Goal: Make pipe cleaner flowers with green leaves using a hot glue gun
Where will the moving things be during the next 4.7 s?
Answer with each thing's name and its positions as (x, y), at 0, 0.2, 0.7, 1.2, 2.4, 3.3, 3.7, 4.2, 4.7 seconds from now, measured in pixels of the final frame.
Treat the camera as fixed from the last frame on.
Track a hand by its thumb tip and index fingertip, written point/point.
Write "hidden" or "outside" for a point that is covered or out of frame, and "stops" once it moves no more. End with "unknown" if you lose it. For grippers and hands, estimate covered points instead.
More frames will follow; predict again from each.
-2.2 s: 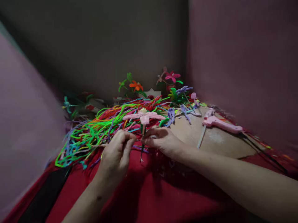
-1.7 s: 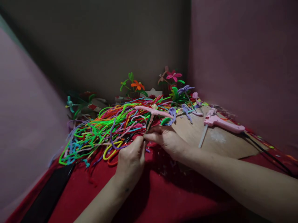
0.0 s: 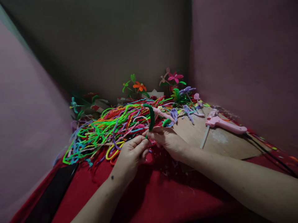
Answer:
pink pipe cleaner flower with green leaves: (155, 118) (153, 116) (151, 116) (153, 116) (162, 118) (165, 115) (167, 110) (167, 110) (164, 113)
small roll of clear yellowish tape: hidden hidden (158, 143) hidden (160, 145) (158, 139) (160, 135) (161, 136) (159, 138)
left hand: (151, 139)/(147, 148) (148, 137)/(145, 147) (148, 139)/(148, 145) (150, 140)/(150, 149) (160, 149)/(160, 150) (158, 156)/(161, 158) (165, 165)/(175, 162) (162, 176)/(166, 186) (108, 195)/(110, 186)
right hand: (146, 134)/(144, 137) (146, 136)/(141, 137) (149, 137)/(143, 136) (148, 137)/(144, 138) (149, 133)/(146, 132) (152, 128)/(148, 128) (154, 123)/(150, 123) (154, 124)/(152, 127) (151, 127)/(149, 130)

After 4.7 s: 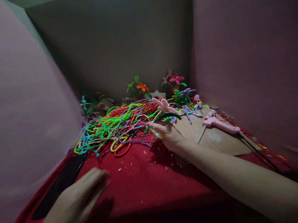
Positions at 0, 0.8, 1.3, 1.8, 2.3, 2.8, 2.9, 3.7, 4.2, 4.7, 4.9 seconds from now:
pink pipe cleaner flower with green leaves: (162, 111) (155, 112) (154, 113) (155, 112) (151, 110) (152, 111) (152, 110) (154, 110) (155, 111) (157, 113) (155, 111)
left hand: (112, 177)/(113, 171) (148, 130)/(149, 134) (148, 131)/(149, 137) (150, 133)/(150, 138) (148, 131)/(149, 133) (146, 135)/(147, 139) (146, 134)/(148, 138) (147, 130)/(147, 135) (148, 132)/(151, 137) (150, 135)/(149, 142) (150, 132)/(149, 139)
right hand: (150, 123)/(148, 126) (146, 129)/(145, 135) (148, 131)/(146, 128) (149, 127)/(146, 127) (149, 127)/(147, 130) (147, 132)/(143, 128) (148, 131)/(144, 128) (148, 131)/(143, 129) (148, 130)/(144, 130) stops

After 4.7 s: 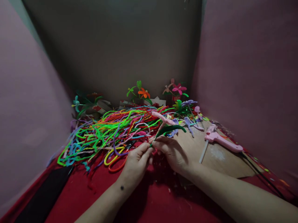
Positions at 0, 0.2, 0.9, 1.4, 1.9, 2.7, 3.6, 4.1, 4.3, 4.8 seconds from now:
left hand: (155, 150)/(152, 159) (155, 147)/(154, 155) (154, 152)/(153, 159) (152, 148)/(155, 154) (152, 149)/(154, 155) (154, 147)/(155, 153) (153, 147)/(155, 153) (153, 152)/(154, 154) (152, 154)/(151, 158) (153, 148)/(154, 155)

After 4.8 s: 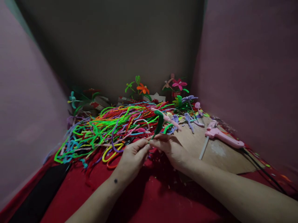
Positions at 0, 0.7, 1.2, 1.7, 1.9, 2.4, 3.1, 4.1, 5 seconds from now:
pink pipe cleaner flower with green leaves: (162, 123) (159, 119) (160, 118) (163, 121) (162, 120) (163, 119) (165, 123) (160, 118) (159, 118)

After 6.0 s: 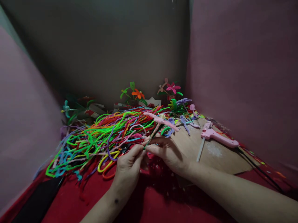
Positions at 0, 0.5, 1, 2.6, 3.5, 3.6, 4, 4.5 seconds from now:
pink pipe cleaner flower with green leaves: (158, 126) (157, 124) (154, 127) (153, 126) (168, 126) (165, 126) (158, 121) (161, 119)
left hand: (148, 152)/(149, 155) (149, 150)/(152, 152) (146, 146)/(143, 138) (150, 158)/(166, 152) (147, 148)/(151, 149) (149, 147)/(154, 146) (151, 142)/(147, 148) (151, 145)/(151, 150)
right hand: (145, 147)/(142, 149) (146, 148)/(145, 156) (143, 153)/(143, 160) (148, 152)/(145, 163) (152, 137)/(145, 137) (151, 138)/(145, 141) (149, 139)/(140, 141) (150, 141)/(145, 140)

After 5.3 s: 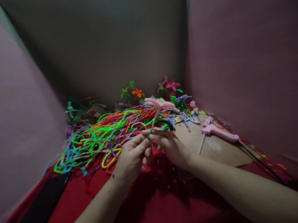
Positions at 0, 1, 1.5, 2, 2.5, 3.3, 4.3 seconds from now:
left hand: (151, 138)/(153, 137) (152, 139)/(151, 145) (153, 141)/(152, 149) (153, 140)/(155, 146) (150, 143)/(152, 144) (153, 143)/(155, 144) (153, 142)/(155, 144)
right hand: (150, 136)/(142, 133) (150, 135)/(142, 133) (150, 136)/(146, 141) (152, 137)/(151, 136) (150, 137)/(147, 138) (149, 137)/(145, 138) (150, 135)/(146, 136)

